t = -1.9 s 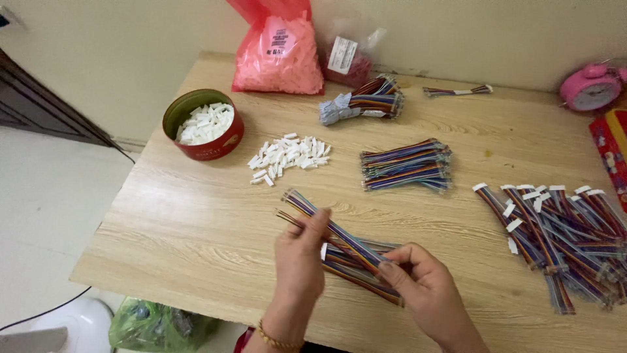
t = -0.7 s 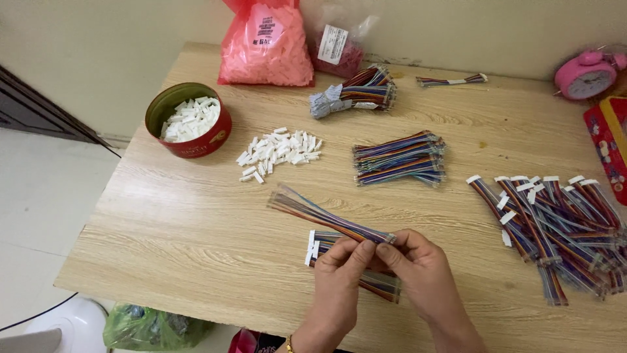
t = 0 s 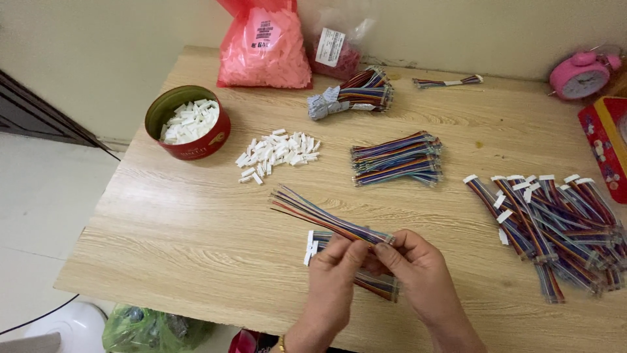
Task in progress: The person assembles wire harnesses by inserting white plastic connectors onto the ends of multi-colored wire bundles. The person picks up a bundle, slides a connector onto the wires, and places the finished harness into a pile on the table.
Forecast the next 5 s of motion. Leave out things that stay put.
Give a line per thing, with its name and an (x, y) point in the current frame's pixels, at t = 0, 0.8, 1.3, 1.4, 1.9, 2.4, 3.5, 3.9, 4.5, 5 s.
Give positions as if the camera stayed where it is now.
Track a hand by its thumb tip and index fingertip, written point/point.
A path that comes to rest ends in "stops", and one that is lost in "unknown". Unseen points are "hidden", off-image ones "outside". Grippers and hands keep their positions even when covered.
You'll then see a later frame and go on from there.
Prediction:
multi-colored wire bundle: (330, 227) (330, 233) (350, 233) (351, 234) (363, 260) (374, 264) (385, 262) stops
purple and grey wire strip: (337, 220) (337, 222) (357, 217) (357, 222) (367, 236) (375, 242) (393, 236) (397, 235) (402, 237) (390, 238)
left hand: (363, 243)/(372, 245) (345, 236)/(357, 247) (294, 211)/(306, 208) (300, 212)/(313, 209) (336, 227)/(343, 232) (342, 237)/(350, 235) (331, 238)/(347, 234) (341, 241)/(348, 239) (338, 240)/(346, 243) (338, 242)/(349, 249)
right hand: (383, 247)/(381, 250) (384, 253)/(383, 256) (402, 249)/(399, 250) (397, 249)/(394, 253) (356, 243)/(352, 228) (350, 246)/(343, 248) (359, 246)/(356, 252) (356, 245)/(353, 247) (356, 255)/(355, 251) (352, 252)/(350, 258)

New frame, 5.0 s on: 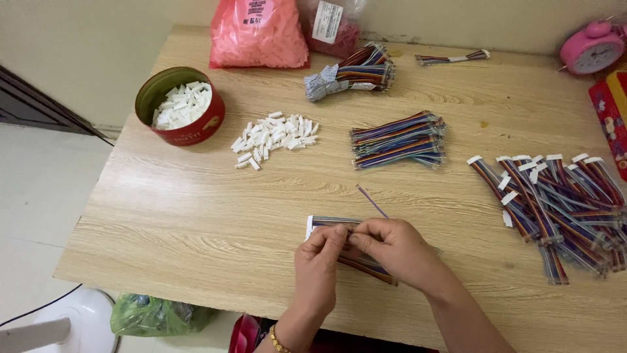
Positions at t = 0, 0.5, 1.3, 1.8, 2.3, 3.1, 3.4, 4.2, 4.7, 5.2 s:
multi-colored wire bundle: (390, 249) (394, 246) (395, 243) (389, 240) (394, 242) (407, 246) stops
purple and grey wire strip: (394, 224) (398, 221) (396, 216) (392, 215) (399, 218) (409, 220) (412, 220) (418, 220) (415, 222) (412, 221)
white plastic connector: (242, 165) (242, 165) (242, 165) (244, 172) (329, 229) (337, 235) stops
left hand: (340, 229)/(350, 236) (342, 231)/(351, 233) (245, 179)/(237, 166) (248, 178)/(243, 171) (323, 229)/(333, 217) (332, 236)/(343, 224) stops
right hand: (354, 238)/(352, 244) (356, 236)/(354, 239) (358, 230)/(358, 234) (355, 228)/(356, 234) (352, 240)/(358, 247) (354, 248)/(362, 247) (355, 248)/(364, 248) stops

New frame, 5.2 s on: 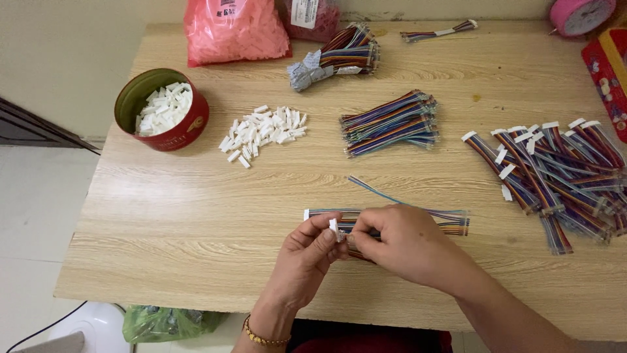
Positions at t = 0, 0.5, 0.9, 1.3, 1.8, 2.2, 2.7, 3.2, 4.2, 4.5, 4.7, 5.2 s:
multi-colored wire bundle: (407, 230) (408, 231) (410, 231) (406, 232) (414, 232) (411, 232) (414, 232) (411, 230) (400, 235) (400, 233) (399, 233) (390, 235)
purple and grey wire strip: (406, 205) (408, 205) (409, 205) (406, 207) (414, 207) (411, 208) (412, 208) (406, 210) (395, 216) stops
left hand: (330, 231)/(339, 218) (329, 230)/(338, 217) (331, 232)/(339, 218) (333, 235)/(339, 220) (334, 234)/(340, 220) (332, 235)/(339, 222) (332, 235)/(338, 224) (343, 239)/(348, 228) (334, 236)/(340, 223) (330, 234)/(336, 223) (333, 235)/(338, 224) (324, 230)/(330, 219)
right hand: (352, 240)/(361, 240) (355, 238)/(360, 237) (355, 238)/(367, 239) (353, 241)/(358, 241) (356, 240)/(366, 241) (354, 242)/(362, 238) (354, 240)/(362, 241) (355, 243)/(361, 243) (348, 244)/(359, 252) (352, 240)/(358, 243) (350, 240)/(355, 241) (359, 231)/(354, 221)

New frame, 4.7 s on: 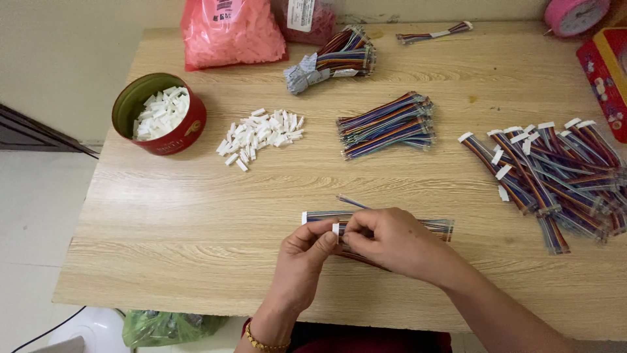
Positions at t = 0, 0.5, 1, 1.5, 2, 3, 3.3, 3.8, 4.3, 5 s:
multi-colored wire bundle: (396, 232) (388, 234) (343, 231) (355, 236) stops
purple and grey wire strip: (392, 215) (391, 217) (343, 215) (346, 196) (332, 199) (366, 217) (380, 227) (378, 237) (376, 237) (380, 246)
white plastic connector: (336, 231) (323, 224) (290, 223) (291, 217) stops
left hand: (331, 235)/(337, 224) (323, 230)/(328, 219) (289, 221)/(292, 212) (293, 217)/(300, 208) (383, 231)/(373, 220) (316, 202)/(325, 207) (340, 209)/(347, 219) (352, 216)/(359, 216) (344, 213)/(351, 218) (343, 211)/(351, 215)
right hand: (349, 240)/(353, 241) (356, 231)/(352, 221) (390, 226)/(391, 224) (388, 215)/(387, 222) (382, 221)/(381, 226) (409, 223)/(405, 228) (354, 221)/(352, 204) (361, 224)/(359, 225) (364, 224)/(364, 226) (365, 221)/(364, 229)

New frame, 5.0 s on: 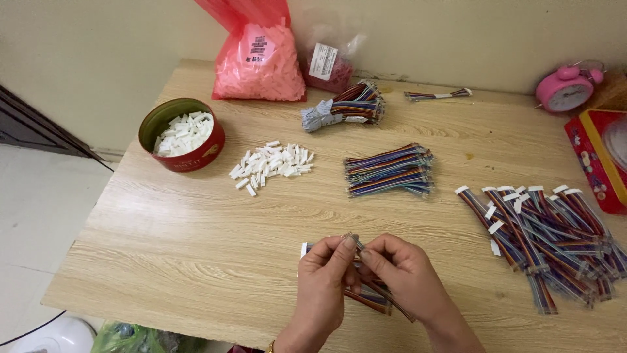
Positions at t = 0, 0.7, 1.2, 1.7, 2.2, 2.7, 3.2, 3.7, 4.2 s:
multi-colored wire bundle: (364, 273) (364, 273) (364, 273) (364, 273) (364, 273) (380, 273) (379, 278) (383, 281) (388, 281)
purple and grey wire strip: (380, 279) (385, 273) (390, 273) (389, 274) (393, 272) (390, 272) (387, 277) stops
white plastic connector: (323, 235) (323, 235) (323, 235) (323, 235) (323, 235) (348, 251) (345, 254) (353, 256) (360, 255)
left hand: (348, 242)/(355, 246) (341, 236)/(357, 244) (347, 241)/(356, 250) (344, 242)/(353, 249) (322, 236)/(323, 224) (337, 254)/(339, 262) (332, 252)/(338, 262) stops
right hand: (367, 254)/(365, 261) (368, 257)/(368, 264) (365, 255)/(358, 255) (359, 254)/(354, 260) (364, 255)/(358, 260) (361, 259)/(362, 264) stops

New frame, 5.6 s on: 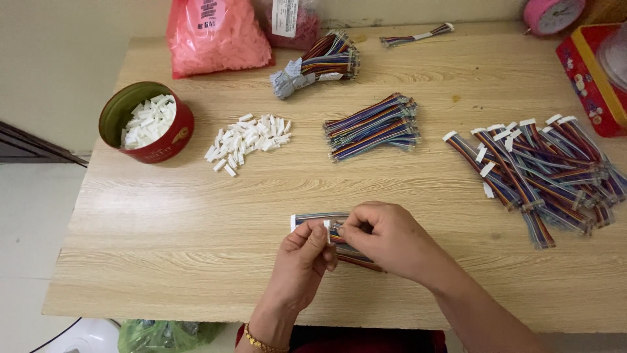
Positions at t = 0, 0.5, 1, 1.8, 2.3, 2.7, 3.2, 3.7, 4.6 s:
multi-colored wire bundle: (372, 247) (375, 246) (378, 242) (386, 245) (378, 252) (375, 256) (377, 256) (376, 260) (376, 264)
left hand: (318, 226)/(330, 230) (321, 226)/(331, 231) (325, 231)/(336, 229) (334, 237)/(340, 238) (325, 230)/(333, 235) (317, 228)/(325, 236) (322, 231)/(331, 238) (322, 233)/(330, 227) (316, 231)/(326, 227)
right hand: (344, 233)/(353, 240) (344, 232)/(353, 236) (340, 231)/(354, 243) (345, 239)/(352, 238) (344, 238)/(353, 245) (339, 239)/(345, 244) (339, 239)/(347, 243) (338, 240)/(346, 244) (334, 244)/(343, 248)

